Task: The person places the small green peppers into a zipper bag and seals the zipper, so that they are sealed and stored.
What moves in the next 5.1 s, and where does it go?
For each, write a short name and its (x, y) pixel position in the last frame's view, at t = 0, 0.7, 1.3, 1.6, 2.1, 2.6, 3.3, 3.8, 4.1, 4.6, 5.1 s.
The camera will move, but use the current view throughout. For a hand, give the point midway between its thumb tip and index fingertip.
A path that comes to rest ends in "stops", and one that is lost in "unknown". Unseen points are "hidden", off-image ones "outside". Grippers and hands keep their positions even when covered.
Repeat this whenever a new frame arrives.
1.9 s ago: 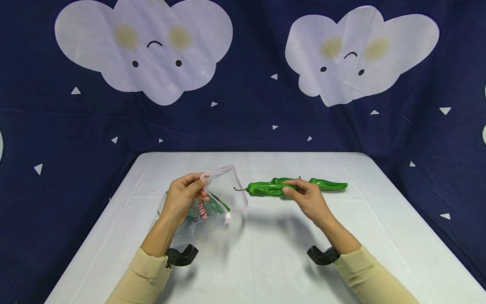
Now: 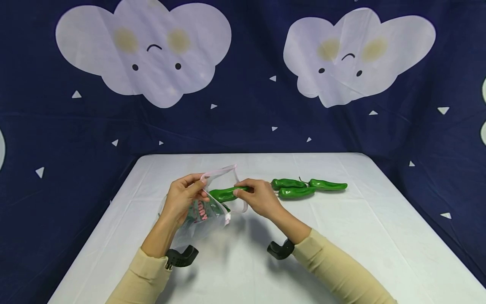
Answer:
small green pepper: (227, 194) (220, 198) (214, 202) stops
right hand: (234, 190) (223, 193) (218, 196) (223, 194) (236, 189) (253, 185) (278, 184) (292, 185) (296, 187) (300, 188) (303, 190)

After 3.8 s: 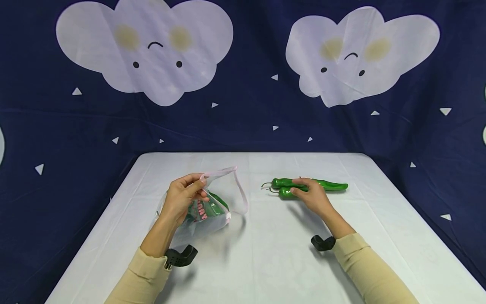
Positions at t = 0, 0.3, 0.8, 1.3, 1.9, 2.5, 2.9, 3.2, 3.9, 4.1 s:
right hand: (293, 185) (297, 187) (300, 188) (303, 190) (304, 193) (305, 196) (305, 196) (304, 196) (299, 193) (296, 192)

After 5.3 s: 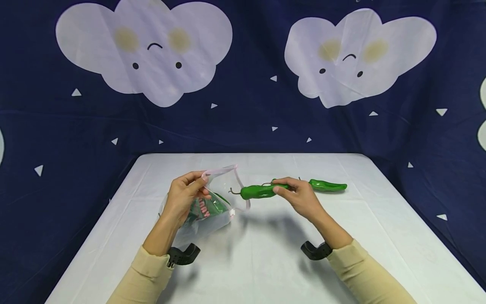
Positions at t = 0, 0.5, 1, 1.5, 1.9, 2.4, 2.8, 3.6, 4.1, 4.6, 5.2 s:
small green pepper: (263, 192) (249, 192) (237, 195) (231, 197) (225, 197) (221, 197) (216, 199) stops
right hand: (273, 187) (260, 189) (247, 191) (238, 192) (232, 192) (226, 194) (223, 193) (240, 189) (256, 184) (275, 182) (286, 181)

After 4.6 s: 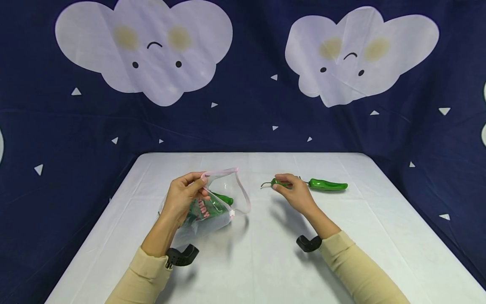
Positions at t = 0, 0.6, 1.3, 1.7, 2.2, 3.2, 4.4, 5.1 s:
right hand: (275, 181) (286, 181) (292, 180) (294, 181) (295, 183) (298, 187) (300, 187) (297, 184)

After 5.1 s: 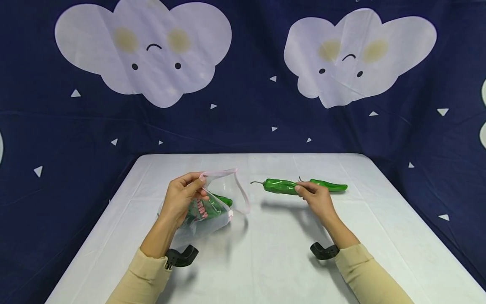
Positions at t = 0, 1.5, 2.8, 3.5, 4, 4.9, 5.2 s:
small green pepper: (284, 187) (256, 188) (236, 196) (224, 198) (218, 198) (217, 202) (218, 202)
right hand: (296, 185) (268, 186) (244, 192) (232, 192) (225, 192) (230, 189) (243, 185)

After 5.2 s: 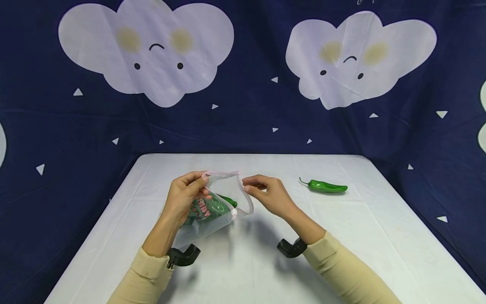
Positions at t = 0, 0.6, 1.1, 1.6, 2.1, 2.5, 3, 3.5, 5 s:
small green pepper: (327, 187) (327, 187) (327, 187) (327, 187) (327, 187) (327, 187) (327, 186) (326, 186) (317, 186)
right hand: (244, 185) (269, 181) (287, 182) (307, 181) (323, 181) (330, 181) (334, 182) (334, 185) (325, 188)

